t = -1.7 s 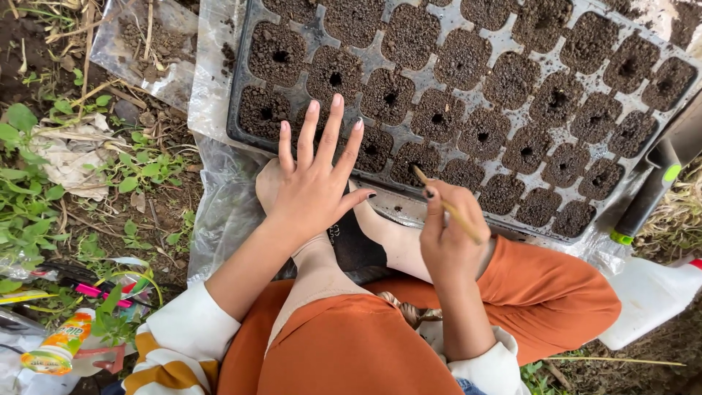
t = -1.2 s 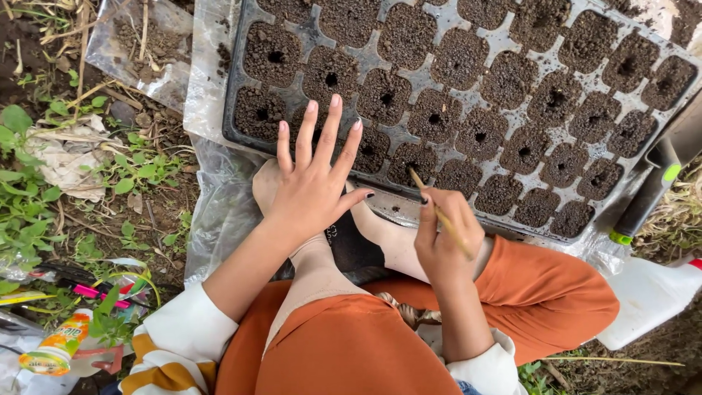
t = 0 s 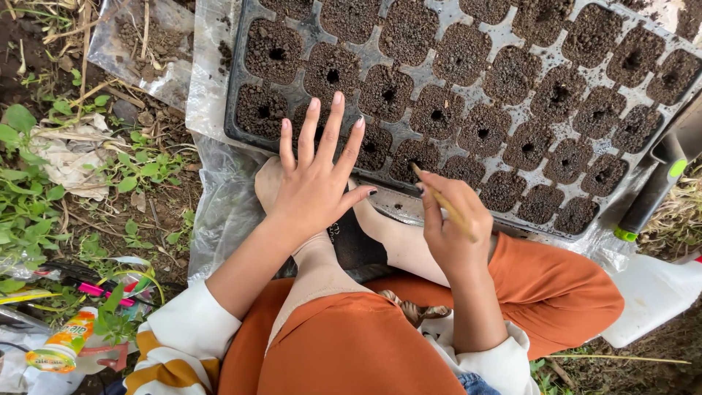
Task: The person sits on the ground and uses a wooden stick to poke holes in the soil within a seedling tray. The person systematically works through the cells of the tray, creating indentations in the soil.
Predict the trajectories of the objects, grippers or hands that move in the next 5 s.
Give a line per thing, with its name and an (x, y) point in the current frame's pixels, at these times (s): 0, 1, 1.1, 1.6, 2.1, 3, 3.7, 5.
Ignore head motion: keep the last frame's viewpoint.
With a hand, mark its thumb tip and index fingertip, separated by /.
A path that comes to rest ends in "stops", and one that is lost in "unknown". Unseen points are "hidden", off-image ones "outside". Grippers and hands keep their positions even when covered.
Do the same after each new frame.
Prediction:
thin wooden stick: (444, 202) (444, 201) (446, 201) (451, 202) (451, 204) (531, 232) (555, 241) (497, 213)
right hand: (426, 188)/(424, 177) (423, 178)/(432, 189) (426, 175)/(438, 200) (427, 179)/(438, 191) (426, 186)/(438, 192) (510, 216)/(508, 206) (539, 224)/(529, 218) unknown

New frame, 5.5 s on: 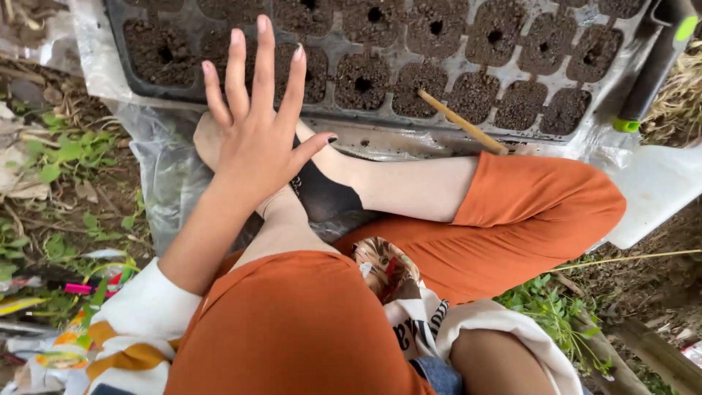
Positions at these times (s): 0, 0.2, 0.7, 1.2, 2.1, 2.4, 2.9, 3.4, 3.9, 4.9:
thin wooden stick: (463, 123) (463, 123) (463, 123) (462, 123) (452, 139) (448, 141) (455, 130) (460, 128) (472, 123) (471, 139)
left hand: (335, 133)/(303, 53) (336, 134)/(303, 54) (336, 132)/(299, 53) (335, 131)/(297, 50) (334, 133)/(298, 51) (334, 134)/(300, 52) (335, 134)/(301, 53) (333, 133)/(298, 53) (333, 133)/(296, 52) (420, 152)/(445, 71)

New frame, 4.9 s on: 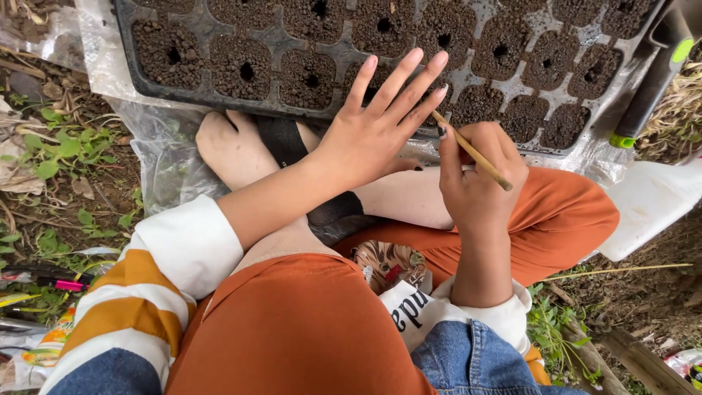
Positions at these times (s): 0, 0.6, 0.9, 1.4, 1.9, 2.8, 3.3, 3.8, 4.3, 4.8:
thin wooden stick: (472, 150) (470, 153) (480, 157) (504, 178) (583, 185) (577, 188) (572, 187) (567, 184) (539, 174) (508, 160)
left hand: (420, 160)/(449, 83) (415, 156)/(443, 76) (417, 155)/(442, 75) (418, 148)/(432, 60) (422, 160)/(454, 84) (424, 177)/(449, 88) (428, 178)/(450, 98) (430, 179)/(453, 85) (424, 176)/(440, 72) (427, 172)/(423, 67)
right hand: (453, 127)/(458, 148) (455, 130)/(473, 176) (467, 144)/(469, 155) (493, 161)/(490, 177) (591, 180)/(572, 185) (581, 178)/(560, 185) (576, 181)/(556, 188) (571, 176)/(550, 187) (538, 163)/(519, 173) (505, 149)/(495, 170)

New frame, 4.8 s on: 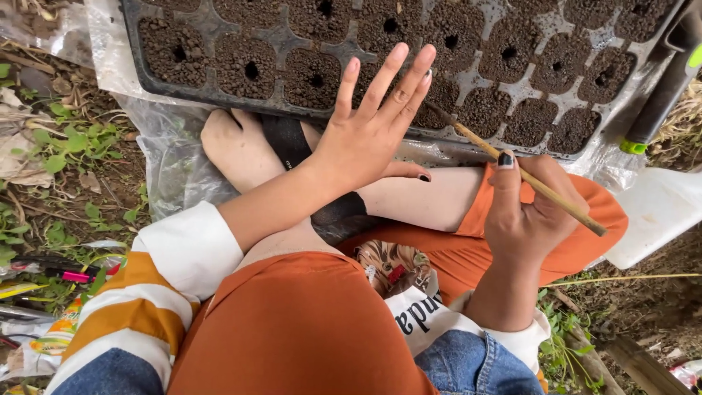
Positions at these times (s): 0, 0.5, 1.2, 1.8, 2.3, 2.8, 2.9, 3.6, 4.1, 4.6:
thin wooden stick: (514, 167) (502, 164) (464, 157) (482, 148) (480, 143) (479, 148) (479, 146) (485, 141) (486, 140) (508, 154)
left hand: (432, 176)/(431, 70) (430, 174)/(424, 71) (429, 170)/(423, 73) (428, 176)/(440, 89) stops
right hand: (512, 155)/(501, 176) (494, 147)/(495, 178) (456, 136)/(469, 178) (483, 144)/(476, 139) (451, 138)/(482, 157) (476, 129)/(507, 184) (452, 162)/(493, 164) (492, 142)/(489, 142) (478, 137)/(483, 118) (510, 139)/(513, 175)

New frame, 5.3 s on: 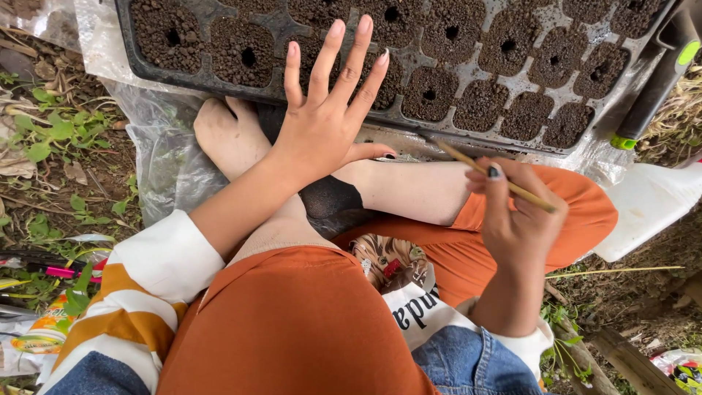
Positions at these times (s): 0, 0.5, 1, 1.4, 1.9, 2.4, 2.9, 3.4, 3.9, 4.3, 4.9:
thin wooden stick: (487, 173) (518, 183) (593, 179) (582, 170) (567, 164) (532, 152) (537, 139) (523, 143) (535, 145) (535, 147) (533, 135)
right hand: (498, 168)/(484, 163) (531, 163)/(510, 186) (632, 168)/(587, 164) (624, 162)/(579, 159) (597, 154)/(564, 150) (542, 136)/(520, 133) (546, 125)/(522, 123) (528, 125)/(511, 125) (546, 129)/(520, 130) (541, 132)/(519, 131) (526, 131)/(530, 119)

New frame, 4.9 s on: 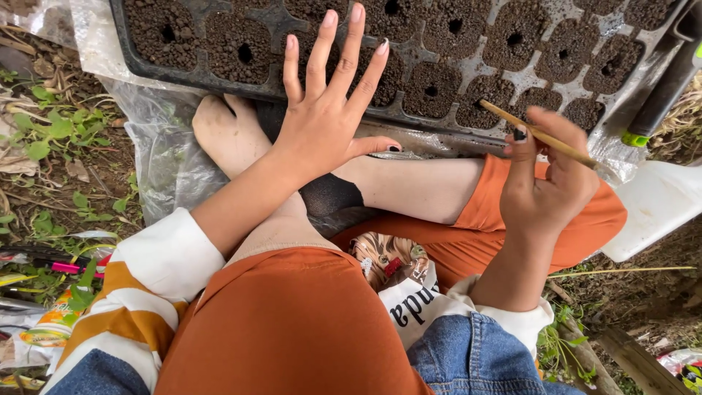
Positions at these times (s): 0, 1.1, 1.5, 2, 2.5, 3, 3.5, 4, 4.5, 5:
thin wooden stick: (537, 134) (622, 173) (626, 174) (613, 165) (601, 146) (575, 156) (585, 145) (588, 152) stops
right hand: (531, 129)/(535, 117) (670, 190)/(644, 178) (667, 183)/(644, 176) (629, 159)/(613, 161) (606, 136)/(591, 136) (576, 146)/(559, 147) (584, 135)/(568, 134) (592, 144)/(573, 141) stops

